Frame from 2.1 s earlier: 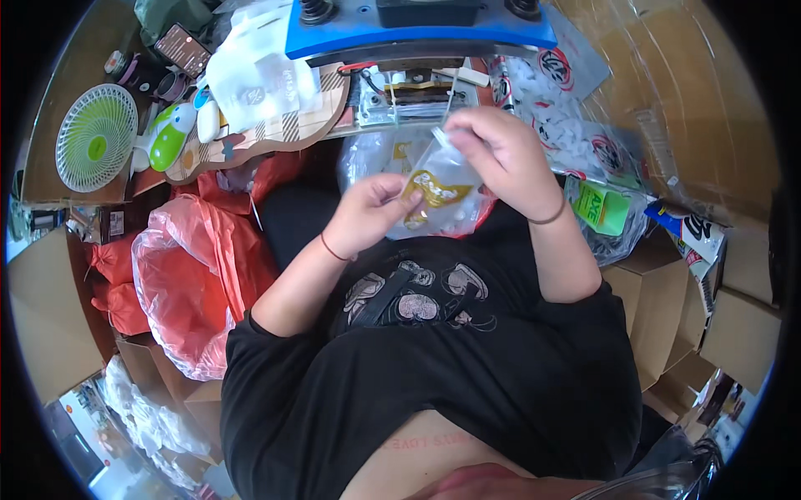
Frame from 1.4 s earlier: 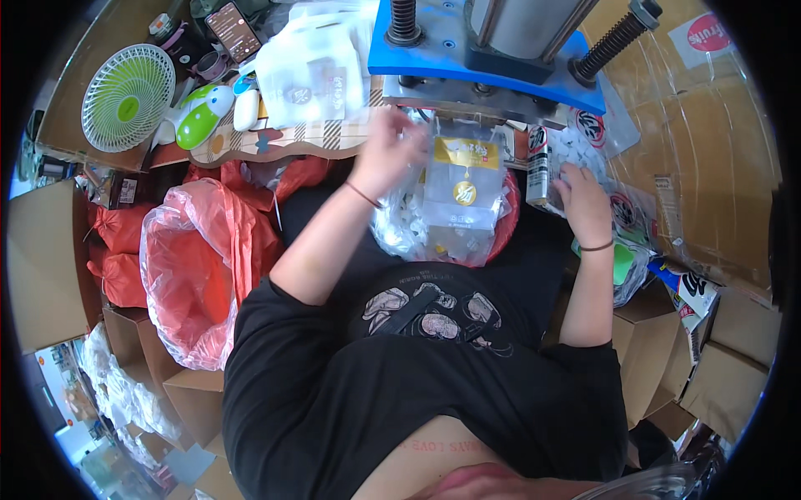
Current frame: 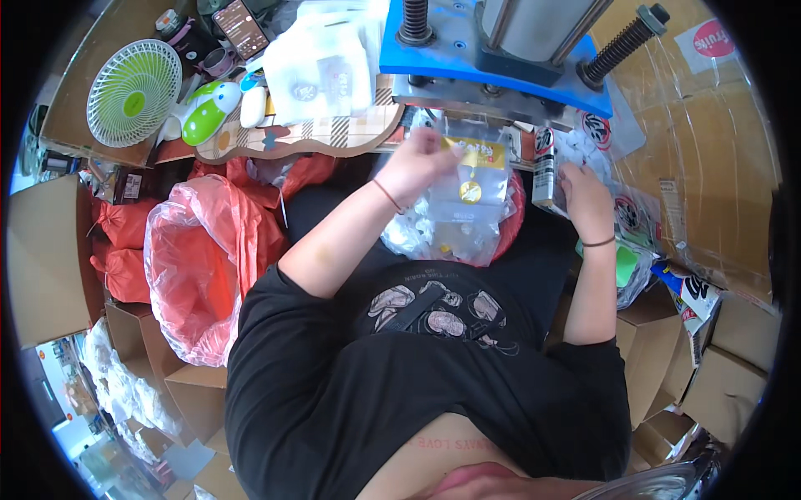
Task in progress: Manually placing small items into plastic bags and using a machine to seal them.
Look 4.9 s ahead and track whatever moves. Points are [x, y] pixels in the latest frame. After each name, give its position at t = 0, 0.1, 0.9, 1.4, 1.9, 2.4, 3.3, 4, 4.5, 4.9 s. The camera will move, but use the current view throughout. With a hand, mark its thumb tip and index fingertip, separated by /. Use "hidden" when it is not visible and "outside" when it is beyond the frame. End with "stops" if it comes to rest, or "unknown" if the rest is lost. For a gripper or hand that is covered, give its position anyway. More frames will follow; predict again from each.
clear spout pouch with gold label: hidden hidden [462, 211] [471, 174] [469, 174] hidden hidden hidden hidden hidden
clear spout pouch with gold label: hidden hidden hidden hidden [374, 132] [479, 226] [470, 177] hidden hidden hidden
clear spout pouch with gold label: hidden hidden hidden hidden hidden hidden [356, 132] [487, 229] [469, 176] [469, 176]
left hand: [450, 145]/[447, 132] [404, 118]/[387, 99] [458, 211]/[462, 210] [466, 156]/[468, 150] [368, 154]/[363, 136] [469, 228]/[476, 227] [375, 152]/[370, 130] [485, 229]/[495, 226] [413, 155]/[412, 163] [395, 223]/[381, 227]
right hand: [565, 179]/[568, 170] [570, 178]/[574, 173] [492, 159]/[495, 151] [554, 177]/[561, 165] [510, 185]/[517, 174] [507, 168]/[503, 158] [563, 173]/[565, 168] [526, 177]/[522, 164] [522, 254]/[524, 256] [510, 202]/[499, 203]

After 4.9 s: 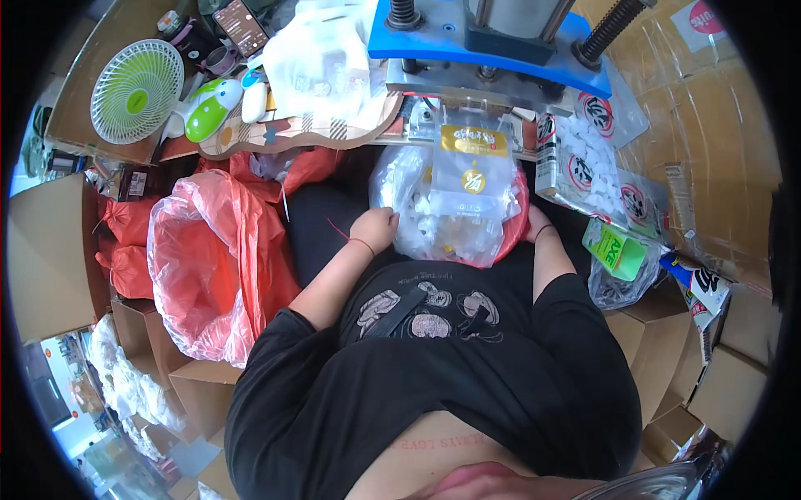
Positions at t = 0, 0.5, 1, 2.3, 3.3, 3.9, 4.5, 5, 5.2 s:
large clear plastic bag of pouches: [438, 219] [462, 215] [428, 221] [388, 198] [413, 199] [400, 197] [419, 206] [428, 206] [426, 202]
left hand: [401, 218]/[387, 222] [392, 191]/[396, 206] [491, 242]/[494, 216] [459, 218]/[458, 198] [462, 219]/[466, 215] [453, 212]/[453, 215] [451, 221]/[444, 217] [289, 71]/[276, 72] [257, 27]/[220, 35]
right hand: [518, 198]/[507, 199] [537, 202]/[535, 203] [482, 251]/[489, 247] [465, 218]/[459, 219] [463, 216]/[466, 214] [451, 213]/[449, 203] [463, 213]/[459, 205] [459, 247]/[460, 224] [459, 246]/[461, 226]

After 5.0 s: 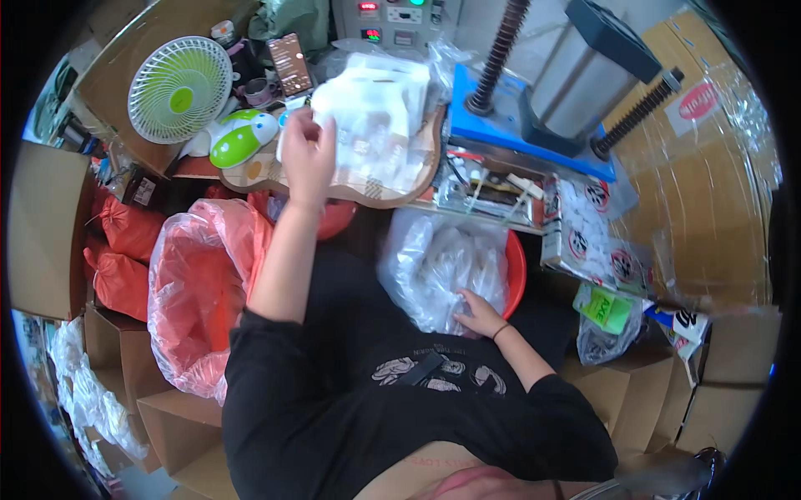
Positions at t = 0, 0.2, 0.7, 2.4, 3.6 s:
large clear plastic bag of pouches: [444, 271] [442, 272] [447, 280] [530, 467] hidden
empty clear plastic liner bag: hidden hidden hidden [453, 247] [460, 287]
left hand: [334, 125]/[320, 123] [297, 73]/[260, 70] [305, 62]/[260, 51] [392, 234]/[384, 235] [492, 272]/[499, 261]
right hand: [455, 313]/[457, 292] [454, 312]/[457, 294] [456, 317]/[459, 301] [554, 478]/[554, 480] [543, 334]/[538, 327]

